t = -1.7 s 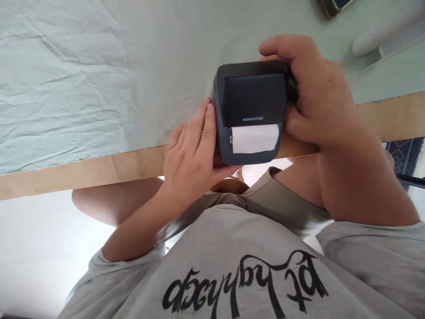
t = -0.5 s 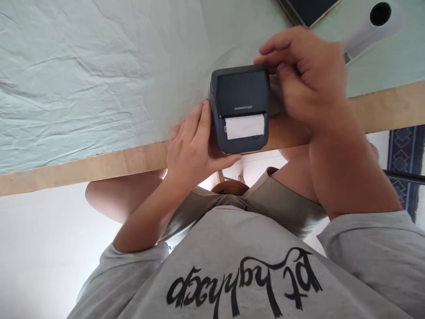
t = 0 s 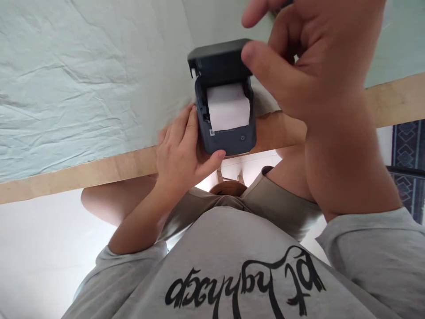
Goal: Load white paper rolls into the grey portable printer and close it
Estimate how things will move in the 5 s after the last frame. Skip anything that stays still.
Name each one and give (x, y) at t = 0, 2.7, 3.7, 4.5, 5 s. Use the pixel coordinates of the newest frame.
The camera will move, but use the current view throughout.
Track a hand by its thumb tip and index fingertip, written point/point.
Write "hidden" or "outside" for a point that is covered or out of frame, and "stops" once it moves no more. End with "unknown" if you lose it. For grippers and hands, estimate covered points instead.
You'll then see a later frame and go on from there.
grey portable printer: (224, 108) (223, 109) (222, 117) (218, 115) (224, 108)
thin white paper roll with wide core: (326, 38) (326, 38) (229, 86) (234, 101) (234, 116)
left hand: (225, 156)/(204, 107) (207, 154)/(205, 112) (207, 157)/(206, 111) (206, 158)/(200, 114) (222, 167)/(228, 134)

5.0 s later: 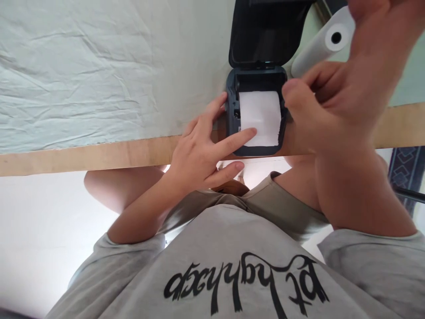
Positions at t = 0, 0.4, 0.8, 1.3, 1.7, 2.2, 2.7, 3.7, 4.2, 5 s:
grey portable printer: (258, 105) (259, 106) (259, 110) (260, 111) (261, 115) (262, 117) (260, 114) (256, 106) stops
left hand: (245, 166)/(253, 132) (240, 165)/(255, 136) (244, 161)/(246, 107) (246, 158)/(244, 105) (244, 158)/(247, 107) (247, 159)/(253, 108) (250, 151)/(245, 104) (241, 151)/(244, 111) (239, 149)/(242, 111) (243, 149)/(245, 105)

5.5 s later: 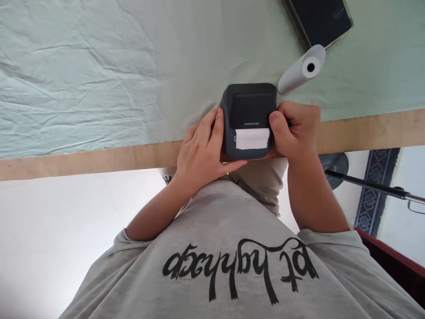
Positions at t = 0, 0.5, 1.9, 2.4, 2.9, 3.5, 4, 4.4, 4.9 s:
grey portable printer: (249, 121) (248, 123) (252, 116) (251, 117) (253, 115) stops
thick white paper roll with small core: (301, 71) (301, 71) (301, 71) (301, 71) (301, 71) (301, 71) (289, 99) stops
thin white paper roll with wide core: hidden hidden (250, 122) (319, 88) (361, 90) (356, 88) stops
left hand: (248, 163)/(227, 110) (250, 162)/(228, 109) (244, 157)/(225, 110) (233, 163)/(225, 111) (236, 160)/(226, 110) (236, 157)/(226, 111) stops
right hand: (273, 113)/(287, 132) (278, 109)/(285, 129) (258, 117)/(247, 100) (327, 99)/(340, 48) (326, 96)/(337, 90) (300, 92)/(316, 62) (283, 109)/(282, 98) (276, 114)/(285, 89) (274, 122)/(292, 81)

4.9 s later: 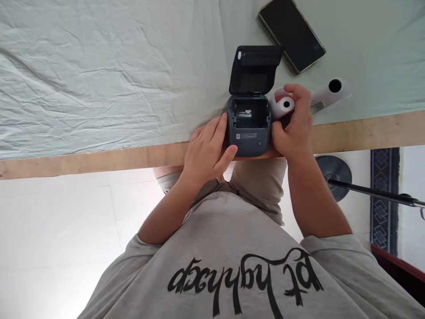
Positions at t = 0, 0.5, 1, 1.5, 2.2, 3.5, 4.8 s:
grey portable printer: (250, 113) (250, 112) (251, 113) (250, 113) (251, 115) (251, 119) (250, 124)
thick white paper roll with small core: (282, 107) (286, 111) (285, 107) (282, 104) (290, 108) (252, 128) hidden
left hand: (237, 148)/(227, 116) (238, 148)/(227, 116) (237, 148)/(227, 117) (238, 148)/(227, 116) (239, 147)/(229, 116) (242, 155)/(241, 128) (240, 143)/(236, 117)
right hand: (271, 124)/(282, 90) (273, 118)/(280, 98) (276, 116)/(288, 88) (273, 121)/(277, 91) (287, 114)/(298, 96) (272, 130)/(270, 117) (258, 116)/(254, 92)

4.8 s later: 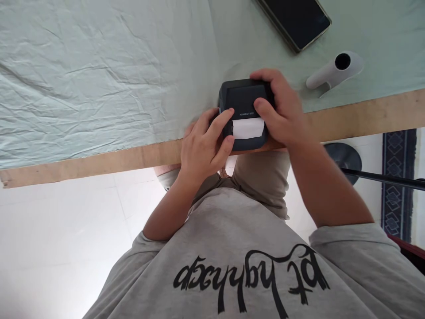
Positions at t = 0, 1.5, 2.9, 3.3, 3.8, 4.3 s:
grey portable printer: (246, 114) (247, 107) (247, 103) stops
thick white paper roll with small core: hidden (249, 110) (294, 83) (288, 85) stops
left hand: (236, 137)/(231, 108) (245, 148)/(225, 107) (233, 146)/(226, 108) (234, 146)/(224, 108) (234, 142)/(224, 107) (235, 141)/(224, 107)
right hand: (255, 104)/(249, 78) (267, 71)/(261, 64) (276, 95)/(287, 81) (334, 78)/(346, 59) (328, 87)/(356, 50) (322, 88)/(340, 50)

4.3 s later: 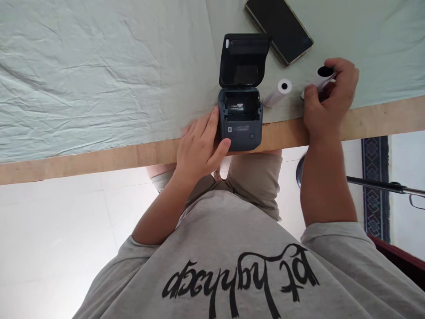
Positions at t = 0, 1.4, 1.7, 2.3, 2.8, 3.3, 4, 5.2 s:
grey portable printer: (240, 106) (241, 107) (241, 107) (241, 106) (243, 107) (239, 109) (241, 108) (242, 127)
thin white paper roll with wide core: (319, 82) (307, 88) (304, 89) (304, 87) (306, 85) (244, 102) (246, 126) hidden
left hand: (231, 140)/(220, 110) (230, 141)/(220, 110) (231, 141)/(221, 110) (231, 140)/(220, 109) (231, 141)/(219, 110) (218, 128)/(220, 99) (203, 13)/(231, 15) (272, 83)/(256, 93)
right hand: (307, 97)/(320, 66) (304, 96)/(309, 87) (298, 99)/(306, 88) (303, 93)/(308, 86) (291, 99)/(307, 90) (240, 105)/(242, 102) (250, 141)/(244, 136) (252, 145)/(239, 138)

